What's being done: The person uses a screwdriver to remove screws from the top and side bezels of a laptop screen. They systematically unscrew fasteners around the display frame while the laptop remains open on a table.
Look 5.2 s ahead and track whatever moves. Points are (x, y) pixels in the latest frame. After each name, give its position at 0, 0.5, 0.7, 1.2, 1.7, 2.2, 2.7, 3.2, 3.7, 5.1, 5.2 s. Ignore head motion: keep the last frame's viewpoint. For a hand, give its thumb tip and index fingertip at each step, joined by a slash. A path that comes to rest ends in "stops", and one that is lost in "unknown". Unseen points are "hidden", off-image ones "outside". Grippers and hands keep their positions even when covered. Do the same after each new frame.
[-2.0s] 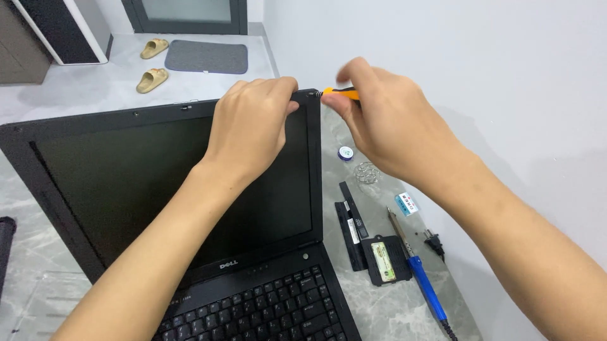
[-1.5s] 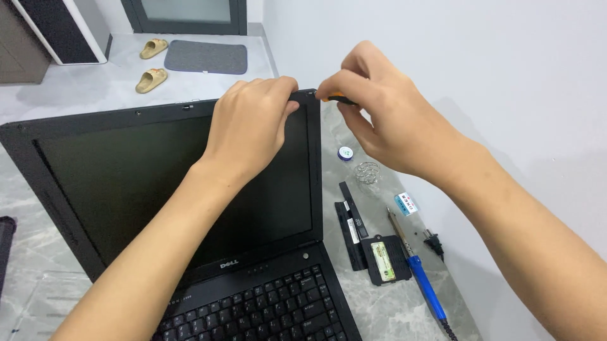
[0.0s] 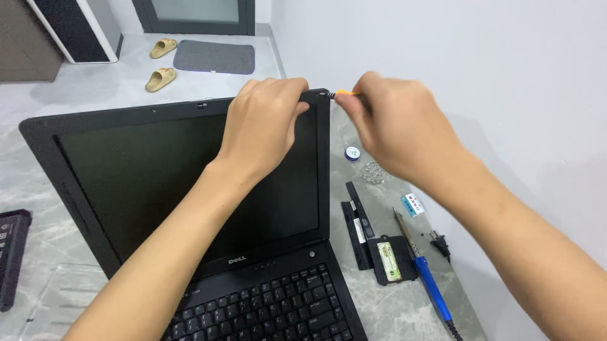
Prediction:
orange and black screwdriver: (351, 96) (353, 109) (360, 108) (394, 203) (356, 263) (353, 264) (347, 269) (342, 268) (342, 261) (337, 254) (337, 256)
left hand: (298, 102)/(295, 104) (300, 102)/(297, 101) (302, 102)/(300, 96) (297, 151)/(308, 136) (301, 281)/(306, 251) (299, 278)/(302, 254) (297, 276)/(302, 255) (298, 278)/(303, 253) (295, 274)/(300, 252) (290, 271)/(296, 253) (291, 272)/(296, 253)
right hand: (342, 98)/(360, 99) (349, 107)/(341, 110) (356, 112)/(343, 113) (375, 205)/(383, 188) (349, 263)/(349, 254) (347, 266)/(348, 256) (339, 272)/(344, 256) (338, 277)/(336, 254) (341, 264)/(335, 267) (337, 257)/(341, 244) (332, 258)/(336, 245)

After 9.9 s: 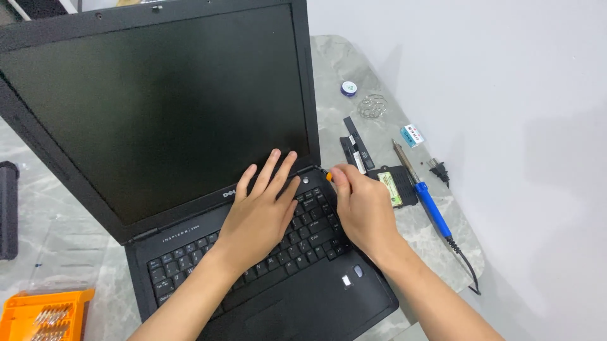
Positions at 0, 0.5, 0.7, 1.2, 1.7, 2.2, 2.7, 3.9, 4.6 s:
orange and black screwdriver: (334, 179) (329, 192) (332, 195) (334, 170) (326, 169) (328, 166) (324, 165) (345, 184) (337, 182)
right hand: (333, 176)/(333, 169) (325, 176)/(327, 172) (313, 196)/(328, 181) (321, 170)/(326, 172) (317, 171)/(323, 170) (319, 168)/(324, 167) (320, 172)/(321, 163) (338, 181)/(337, 175) (335, 182)/(331, 169)

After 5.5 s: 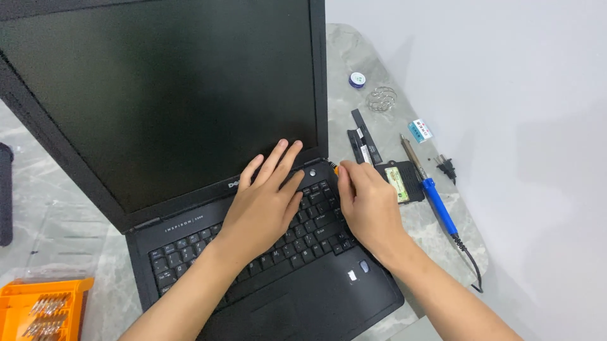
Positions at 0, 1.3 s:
right hand: (341, 172)/(339, 166) (327, 167)/(337, 166)

